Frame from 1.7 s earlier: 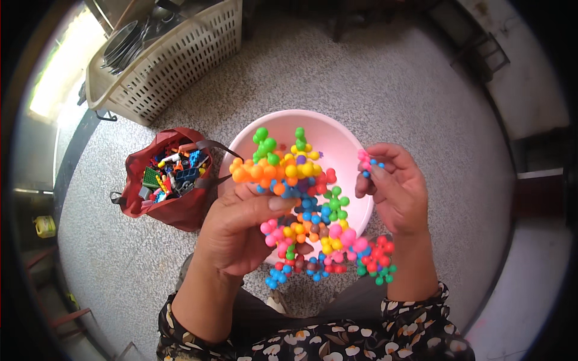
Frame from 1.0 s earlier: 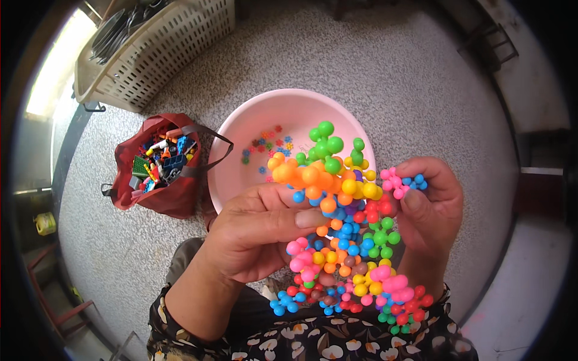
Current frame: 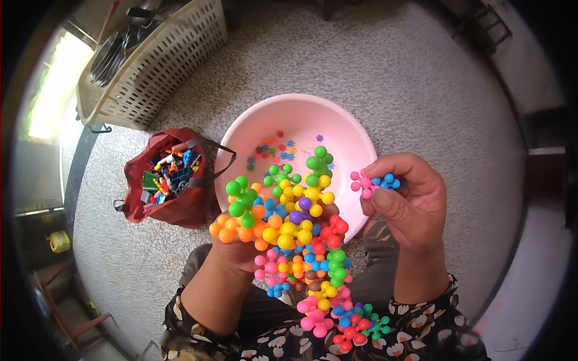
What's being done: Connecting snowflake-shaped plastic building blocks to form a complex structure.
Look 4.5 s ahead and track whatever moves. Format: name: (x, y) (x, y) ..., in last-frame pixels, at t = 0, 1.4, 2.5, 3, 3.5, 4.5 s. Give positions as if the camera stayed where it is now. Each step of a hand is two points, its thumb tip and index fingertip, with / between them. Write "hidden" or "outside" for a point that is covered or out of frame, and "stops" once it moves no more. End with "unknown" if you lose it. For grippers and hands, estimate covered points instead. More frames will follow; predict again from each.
multicolored snowflake block structure: (303, 242) (320, 214) (308, 217) (308, 215) (278, 231) (295, 230)
pink and blue snowflake block pair: (375, 183) (375, 209) (375, 219) (366, 208) (370, 213) (378, 223)
left hand: (223, 219)/(285, 181) (320, 225)/(320, 190) (326, 237)/(322, 196) (327, 235)/(317, 192) (256, 253)/(297, 181) (306, 246)/(318, 184)
right hand: (374, 201)/(370, 173) (369, 219)/(370, 206) (365, 228)/(368, 216) (343, 228)/(361, 209) (375, 222)/(369, 190) (381, 229)/(377, 203)

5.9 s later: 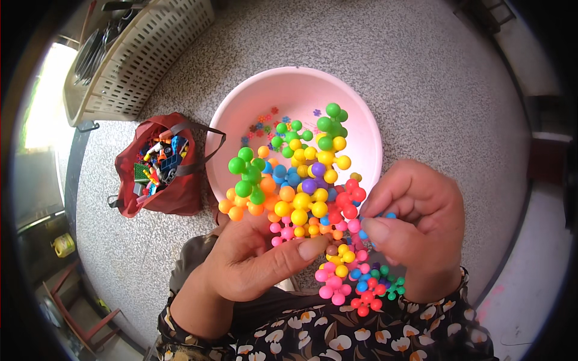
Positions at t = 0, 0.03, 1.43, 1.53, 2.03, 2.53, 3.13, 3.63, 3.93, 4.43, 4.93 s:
multicolored snowflake block structure: (309, 206) (310, 206) (288, 194) (285, 192) (278, 188) (274, 183) (275, 183) (291, 187) (282, 207) (283, 220) (291, 216)
pink and blue snowflake block pair: (366, 227) (367, 227) (353, 214) (351, 213) (343, 209) (333, 203) (328, 202) (330, 207) (342, 219) (347, 218) (362, 224)
left hand: (314, 240)/(328, 203) (313, 241)/(329, 202) (299, 227)/(299, 163) (294, 225)/(291, 157) (289, 218)/(286, 158) (291, 205)/(280, 149) (287, 200)/(273, 145) (294, 212)/(292, 165) (297, 237)/(292, 178) (285, 251)/(289, 183) (297, 273)/(300, 213)
right hand: (374, 229)/(378, 216) (373, 229)/(376, 217) (342, 220)/(350, 205) (340, 220)/(348, 204) (335, 217)/(343, 202) (326, 211)/(335, 197) (320, 208)/(332, 200) (338, 200)/(345, 191) (346, 193)/(343, 195) (352, 192)/(345, 197) (366, 200)/(359, 204)

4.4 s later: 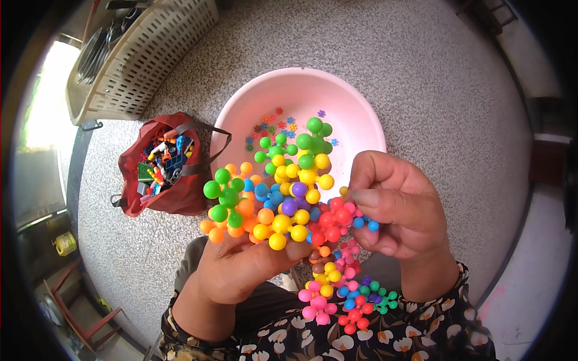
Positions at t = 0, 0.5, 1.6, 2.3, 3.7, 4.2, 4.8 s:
multicolored snowflake block structure: (296, 221) (305, 217) (315, 200) (314, 194) (322, 194) (241, 198) (130, 193)
pink and blue snowflake block pair: (359, 219) (374, 225) hidden (356, 218) (333, 217) (269, 200) (262, 203)
left hand: (298, 252)/(300, 184) (310, 273)/(313, 214) (317, 243)/(324, 213) (323, 255)/(321, 195) (322, 231)/(319, 183) (203, 206)/(251, 143) (117, 223)/(144, 162)
right hand: (365, 194)/(357, 199) (379, 202)/(371, 205) (362, 225)/(369, 207) (373, 210)/(368, 200) (349, 223)/(356, 209) (340, 145)/(339, 148) (317, 198)/(314, 190)

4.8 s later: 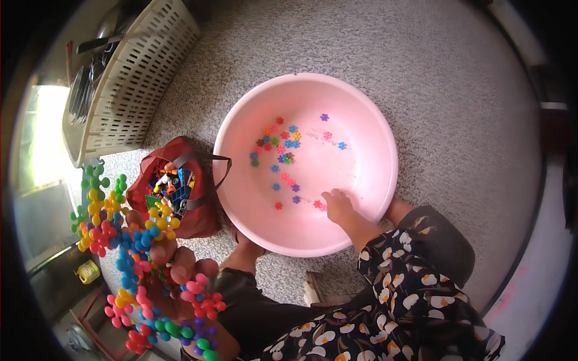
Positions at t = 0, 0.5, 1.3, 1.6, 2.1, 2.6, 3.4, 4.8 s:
multicolored snowflake block structure: (135, 262) (209, 259) (323, 288) (388, 280) (386, 270) (369, 292) (392, 314) (376, 293)
pink and blue snowflake block pair: (257, 276) (254, 275) (362, 318) (424, 299) (417, 278) hidden hidden hidden
pink snowflake block: (320, 205) (329, 199) (393, 154) hidden hidden hidden (361, 208) (394, 313)
left hand: (132, 289)/(141, 230) (197, 327)/(204, 227) (291, 356)/(315, 243) outside/(359, 236) (338, 331)/(346, 242) (355, 358)/(363, 277) outside/(376, 296) outside/(351, 271)
right hand: (331, 205)/(327, 197) (326, 220)/(324, 214) (397, 163)/(385, 137) (436, 170)/(419, 144) (429, 214)/(399, 176) (402, 220)/(378, 196) (375, 205)/(357, 170) (391, 320)/(417, 311)

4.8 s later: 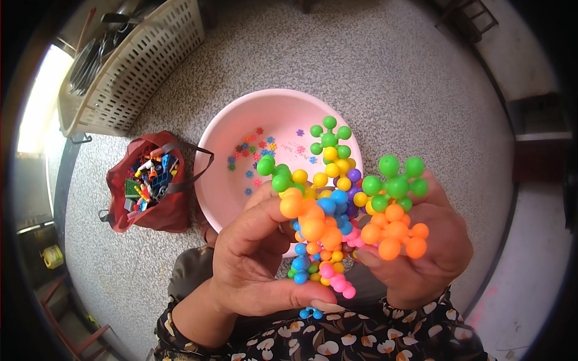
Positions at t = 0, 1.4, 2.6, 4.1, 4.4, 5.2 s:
multicolored snowflake block structure: (339, 218) (320, 183) (323, 210) (318, 220) (323, 215) (305, 185)
pink snowflake block: (356, 238) (324, 199) (320, 219) hidden hidden hidden
left hand: (329, 313)/(318, 197) (313, 243)/(294, 169) (296, 241)/(311, 187) (251, 213)/(301, 183) (293, 232)/(300, 177) (244, 221)/(283, 169)
right hand: (356, 256)/(377, 240) (333, 212)/(341, 200) (370, 225)/(367, 128) (353, 151)/(288, 163) (345, 154)/(286, 166) (385, 184)/(320, 152)

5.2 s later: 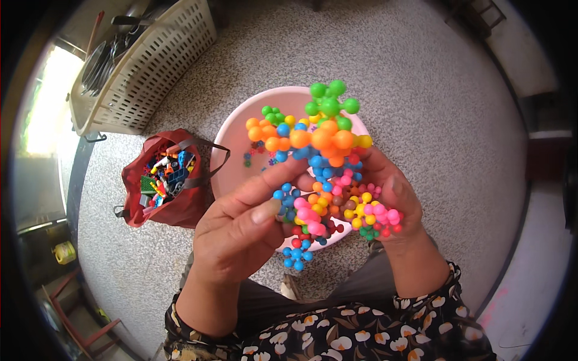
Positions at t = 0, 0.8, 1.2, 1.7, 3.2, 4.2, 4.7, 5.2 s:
multicolored snowflake block structure: (321, 176) (328, 247) (308, 248) (283, 207) (320, 233) (328, 235) (310, 244) (339, 252)
left hand: (262, 210)/(299, 161) (297, 312)/(335, 196) (304, 307)/(307, 188) (267, 232)/(283, 160) (269, 266)/(303, 191) (300, 287)/(306, 208) unknown
right hand: (396, 175)/(335, 146) (334, 226)/(295, 196) (328, 212)/(286, 193) (348, 166)/(324, 172) (378, 209)/(384, 183) (379, 242)/(377, 215) (387, 251)/(380, 222) (394, 244)/(386, 217)

